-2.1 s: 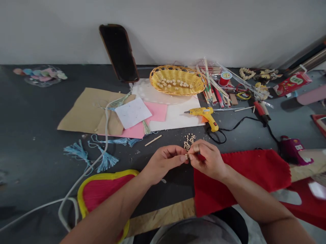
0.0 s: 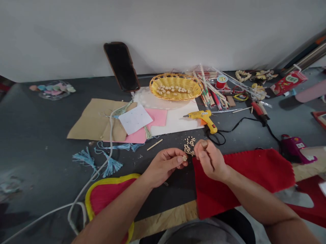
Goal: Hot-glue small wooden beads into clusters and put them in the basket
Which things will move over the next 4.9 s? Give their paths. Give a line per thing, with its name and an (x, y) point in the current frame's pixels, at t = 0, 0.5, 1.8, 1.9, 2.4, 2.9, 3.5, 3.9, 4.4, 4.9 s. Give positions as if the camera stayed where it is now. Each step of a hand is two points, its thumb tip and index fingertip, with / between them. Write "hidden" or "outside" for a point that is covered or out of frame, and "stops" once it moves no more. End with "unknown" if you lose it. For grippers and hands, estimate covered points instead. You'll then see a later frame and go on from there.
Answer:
small wooden bead cluster: (185, 158) (179, 155) (184, 160) stops
left hand: (186, 158)/(185, 159) (180, 154)/(179, 157) (185, 159)/(185, 163) (185, 159)/(185, 164) (185, 160)/(183, 164) (185, 161)/(184, 163) (185, 160)/(183, 162) (185, 160)/(184, 160) stops
right hand: (198, 150)/(199, 157) (189, 185)/(190, 179) (186, 162)/(182, 157) (186, 162)/(182, 158) (187, 163)/(182, 155) (187, 162)/(181, 156) (187, 161)/(183, 155) (186, 162)/(185, 159) stops

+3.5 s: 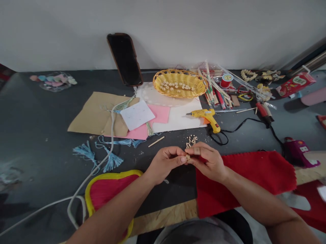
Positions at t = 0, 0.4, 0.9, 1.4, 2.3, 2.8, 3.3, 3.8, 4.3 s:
right hand: (189, 159)/(186, 154) (188, 160)/(188, 157) (189, 160)/(188, 157) (189, 160)/(187, 157) (190, 158)/(188, 157) (189, 160)/(186, 157) (189, 161)/(188, 146) (194, 156)/(193, 160) (194, 154)/(193, 156)

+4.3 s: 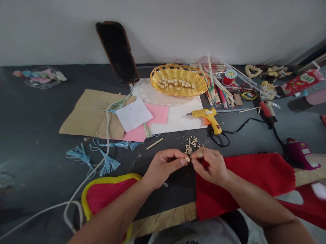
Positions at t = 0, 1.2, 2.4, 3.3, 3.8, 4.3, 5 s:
small wooden bead cluster: (187, 159) (189, 166) (189, 166) (186, 161) (191, 82) (180, 88) (178, 86)
left hand: (187, 160)/(187, 160) (189, 167)/(187, 169) (190, 165)/(187, 168) (188, 163)/(184, 164) (185, 167)/(186, 164) (182, 164)/(185, 166) (182, 164)/(184, 166)
right hand: (194, 159)/(192, 162) (190, 169)/(188, 163) (188, 169)/(187, 165) (187, 165)/(185, 162) (189, 88)/(188, 88) (183, 89)/(181, 90) (179, 89)/(181, 90)

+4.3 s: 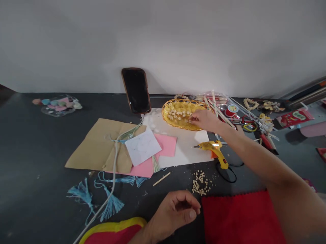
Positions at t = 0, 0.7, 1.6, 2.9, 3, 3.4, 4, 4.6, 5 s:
left hand: (198, 215)/(199, 213) (199, 214)/(199, 214) (199, 214)/(199, 214) (199, 218)/(196, 210) (199, 220)/(190, 208) (193, 202)/(180, 204) (196, 216)/(197, 194) (186, 193)/(186, 179) (182, 154)/(183, 144)
right hand: (192, 121)/(190, 121) (189, 121)/(190, 121) (189, 117)/(186, 117) (215, 118)/(213, 111) (226, 139)/(226, 141) (216, 188)/(222, 204) (231, 190)/(228, 196) (229, 185)/(223, 185) (232, 190)/(226, 193)

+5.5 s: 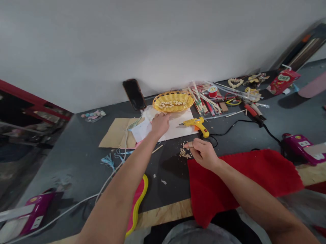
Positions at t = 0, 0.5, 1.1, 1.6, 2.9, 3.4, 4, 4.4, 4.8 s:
single small wooden bead: hidden hidden hidden hidden (174, 155) (173, 160) (178, 159) stops
left hand: (168, 119)/(171, 115) (168, 116)/(169, 116) (174, 143)/(177, 144) (147, 135)/(149, 132) (174, 156)/(175, 155) (171, 163)/(175, 157) (178, 163)/(180, 154) (176, 162)/(177, 163) (176, 162)/(178, 163)
right hand: (192, 147)/(189, 154) (189, 149)/(184, 153) (193, 145)/(188, 149) (190, 150)/(188, 156) (190, 149)/(186, 149) (177, 162)/(175, 154) (180, 159)/(179, 162) (179, 162)/(175, 163) (181, 161)/(179, 164)

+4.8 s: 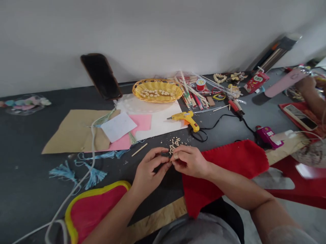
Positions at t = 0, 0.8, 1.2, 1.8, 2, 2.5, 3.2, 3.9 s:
red and yellow handled scissors: (218, 96) (216, 96) (227, 89) (170, 146) (162, 146) (181, 140) (170, 160) (170, 160)
single small wooden bead: (170, 160) (167, 157) (167, 156) (166, 177) (166, 170) (171, 173) (159, 162) (159, 164)
left hand: (168, 162)/(170, 162) (164, 158)/(167, 157) (164, 158)/(166, 157) (167, 178)/(169, 179) (167, 172)/(168, 172) (171, 173)/(173, 172) (160, 161)/(160, 161) (161, 161)/(161, 163)
right hand: (174, 160)/(172, 164) (218, 101)/(217, 99) (225, 94)/(221, 93) (184, 144)/(183, 150) (179, 144)/(173, 140) (183, 147)/(179, 130) (171, 169)/(167, 152) (172, 165)/(168, 153)

